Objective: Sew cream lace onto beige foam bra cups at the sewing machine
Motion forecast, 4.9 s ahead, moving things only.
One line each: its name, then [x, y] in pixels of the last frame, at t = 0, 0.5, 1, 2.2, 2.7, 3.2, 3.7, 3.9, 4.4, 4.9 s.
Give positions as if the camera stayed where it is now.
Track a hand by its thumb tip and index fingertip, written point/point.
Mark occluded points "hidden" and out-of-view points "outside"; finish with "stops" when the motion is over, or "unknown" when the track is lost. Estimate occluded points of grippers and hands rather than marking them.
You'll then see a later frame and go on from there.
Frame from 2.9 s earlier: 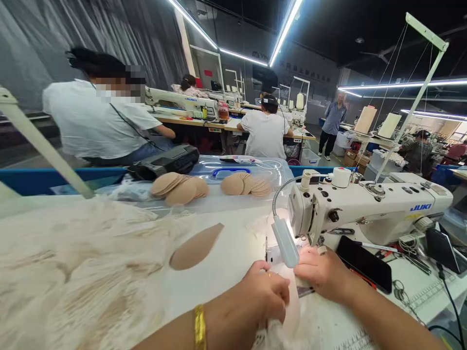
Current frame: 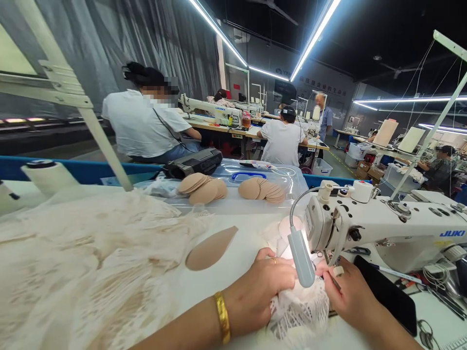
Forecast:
cream lace piece with beige foam cups: [301, 297] [300, 297] [290, 320] outside outside outside outside outside outside outside
orange thread snips: [394, 311] [394, 311] [394, 311] outside [307, 340] [306, 335] [298, 327] [295, 326] [313, 333] [315, 345]
left hand: [271, 309]/[286, 304] [263, 311]/[273, 306] [289, 294]/[271, 310] [291, 322]/[277, 332] [289, 319]/[279, 332] [282, 315]/[273, 331] [283, 321]/[275, 336] [284, 323]/[275, 338] [288, 319]/[277, 332] [284, 309]/[276, 319]
right hand: [329, 274]/[318, 278] [327, 276]/[318, 283] [311, 317]/[303, 327] outside/[293, 344] [302, 340]/[299, 320] [300, 338]/[299, 320] [305, 330]/[296, 314] [303, 333]/[290, 318] [304, 326]/[315, 344] [302, 343]/[299, 322]

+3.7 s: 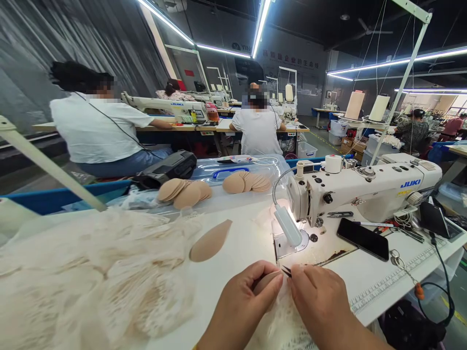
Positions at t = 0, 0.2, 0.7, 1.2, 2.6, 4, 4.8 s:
cream lace piece with beige foam cups: [277, 306] [278, 306] [277, 302] [273, 297] [277, 300] [278, 312] [281, 297]
orange thread snips: [289, 273] [287, 273] [304, 276] [300, 278] [350, 267] stops
left hand: [282, 276]/[278, 288] [282, 277]/[279, 289] [283, 272]/[278, 284] [279, 267]/[277, 277] [290, 282]/[285, 293] [292, 291]/[284, 306] [280, 273]/[278, 282]
right hand: [299, 277]/[290, 269] [298, 279]/[287, 272] [300, 276]/[309, 284] [295, 283]/[292, 272] [298, 277]/[298, 287] [308, 295]/[302, 304] [318, 278]/[313, 271]

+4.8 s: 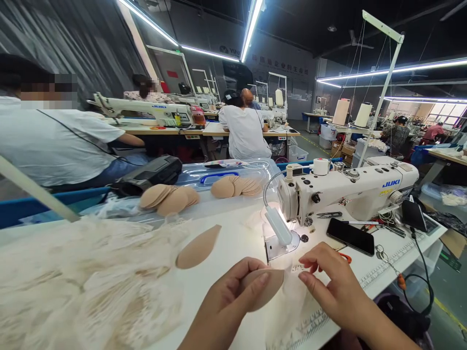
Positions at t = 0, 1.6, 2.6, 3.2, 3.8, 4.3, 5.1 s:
cream lace piece with beige foam cups: [271, 294] [269, 327] [270, 326] [270, 325] [270, 328] [273, 324] [281, 337]
right hand: [307, 274]/[302, 268] [290, 340]/[301, 329] [292, 277]/[293, 281] [293, 281]/[294, 286] [292, 290]/[294, 288] [298, 275]/[302, 278] [296, 300]/[293, 291]

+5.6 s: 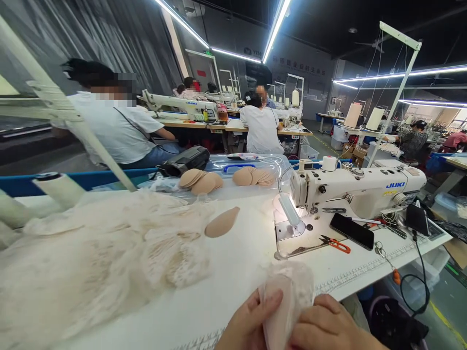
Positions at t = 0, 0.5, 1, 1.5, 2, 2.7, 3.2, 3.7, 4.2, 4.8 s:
cream lace piece with beige foam cups: [286, 303] [294, 310] [299, 306] [301, 300] [281, 272] [294, 270] [300, 266] [301, 261] [298, 259] [291, 250]
right hand: [300, 329]/[293, 343] [301, 304]/[311, 256] [310, 292]/[315, 255] [309, 291]/[315, 253] [309, 302]/[309, 266] [294, 243]/[296, 252] [305, 239]/[302, 247] [306, 239]/[296, 242] [307, 238]/[295, 240] [310, 239]/[304, 246]

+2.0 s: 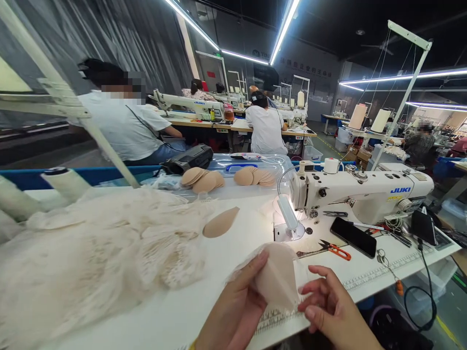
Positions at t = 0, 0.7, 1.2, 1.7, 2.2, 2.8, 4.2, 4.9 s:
cream lace piece with beige foam cups: [277, 279] [292, 276] [298, 271] [299, 266] [297, 264] [289, 254] [283, 241] [287, 246]
left hand: [269, 251]/[270, 249] [277, 285]/[276, 274] [277, 279]/[288, 271] [278, 280]/[291, 275] [273, 275]/[285, 274] [275, 252]/[276, 254] [282, 259]/[279, 252] [274, 259]/[285, 257]
right hand: [305, 313]/[308, 272] [293, 247]/[295, 257] [304, 243]/[301, 251] [306, 242]/[295, 246] [306, 242]/[294, 243] [310, 243]/[304, 250] [298, 247]/[296, 249] [311, 244]/[302, 251]

